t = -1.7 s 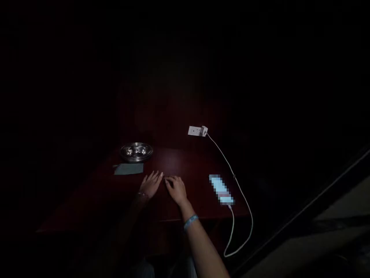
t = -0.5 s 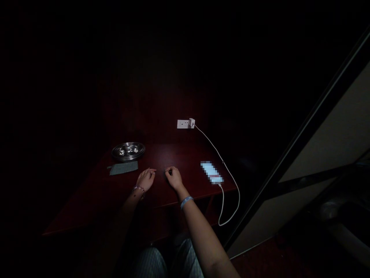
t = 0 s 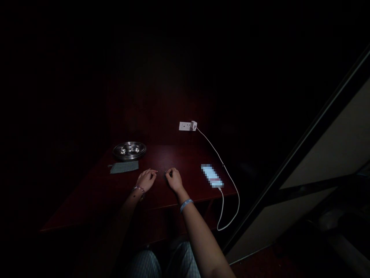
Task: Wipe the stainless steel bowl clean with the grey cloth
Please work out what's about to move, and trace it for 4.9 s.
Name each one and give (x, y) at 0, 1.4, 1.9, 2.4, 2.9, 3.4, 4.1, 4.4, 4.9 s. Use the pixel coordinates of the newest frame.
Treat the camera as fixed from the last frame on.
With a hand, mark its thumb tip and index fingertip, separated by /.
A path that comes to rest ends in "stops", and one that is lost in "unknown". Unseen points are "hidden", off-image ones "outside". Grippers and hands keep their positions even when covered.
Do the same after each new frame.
small stainless steel bowl: (129, 149) (129, 149) (129, 149) (129, 149) (129, 149) (130, 147) (136, 143) (161, 166) (159, 171)
left hand: (155, 174)/(157, 174) (155, 174)/(157, 175) (156, 175)/(158, 177) (156, 175)/(157, 177) (152, 161)/(152, 161) (138, 153)/(136, 154) (141, 145)/(141, 145) (158, 178)/(159, 179) (157, 182)/(157, 183)
right hand: (168, 172)/(166, 173) (167, 171)/(166, 173) (168, 172)/(167, 174) (168, 171)/(168, 174) (170, 168)/(167, 171) (169, 168)/(165, 172) (169, 166)/(164, 171) (179, 161)/(170, 160) (173, 165)/(165, 167)

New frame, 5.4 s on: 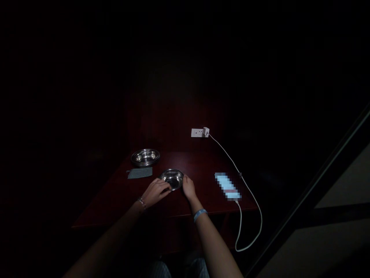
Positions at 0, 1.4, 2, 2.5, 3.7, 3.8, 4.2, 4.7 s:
grey cloth: (140, 173) (141, 183) (140, 188) (141, 187) (178, 174) (178, 177) (179, 180) (188, 176)
left hand: (171, 190)/(171, 191) (146, 182)/(141, 179) (142, 182)/(138, 181) (145, 180)/(141, 181) (177, 172)/(174, 167) (179, 173)/(174, 169) (178, 175)/(172, 168) (173, 175)/(173, 171)
right hand: (184, 175)/(178, 176) (187, 172)/(180, 171) (188, 172)/(181, 172) (189, 172)/(182, 172) (191, 173)/(182, 173) (190, 173)/(182, 174) (183, 174)/(180, 177) (191, 171)/(186, 172)

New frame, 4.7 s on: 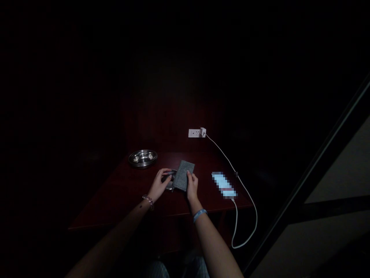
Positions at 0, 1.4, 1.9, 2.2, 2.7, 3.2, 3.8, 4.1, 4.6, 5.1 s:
small stainless steel bowl: (171, 179) (166, 179) (164, 177) (162, 177) (166, 181) (167, 182) (173, 179) (171, 176) (174, 174) (175, 173)
left hand: (171, 175)/(170, 171) (157, 172)/(159, 171) unknown
right hand: (188, 170)/(183, 172) (193, 173)/(192, 170) unknown

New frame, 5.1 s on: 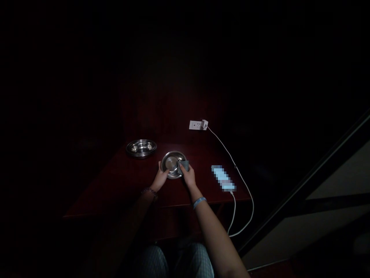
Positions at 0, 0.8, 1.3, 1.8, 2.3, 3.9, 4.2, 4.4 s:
small stainless steel bowl: (174, 164) (173, 168) (169, 172) (169, 171) (171, 170) stops
grey cloth: (184, 166) (184, 170) (182, 171) (180, 172) (183, 172) stops
left hand: (170, 167)/(166, 160) (172, 172)/(169, 166) (165, 172)/(164, 172) (164, 170)/(164, 172) (166, 172)/(162, 165) (164, 173)/(164, 166) stops

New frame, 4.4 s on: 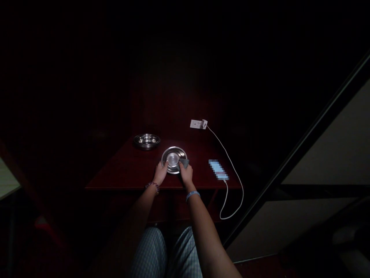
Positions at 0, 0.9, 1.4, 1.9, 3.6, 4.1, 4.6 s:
left hand: (168, 161)/(169, 159) (173, 163)/(168, 156) (167, 159)/(167, 155) (173, 162)/(166, 153) (176, 165)/(168, 154) (174, 166)/(168, 153) (171, 165)/(170, 156)

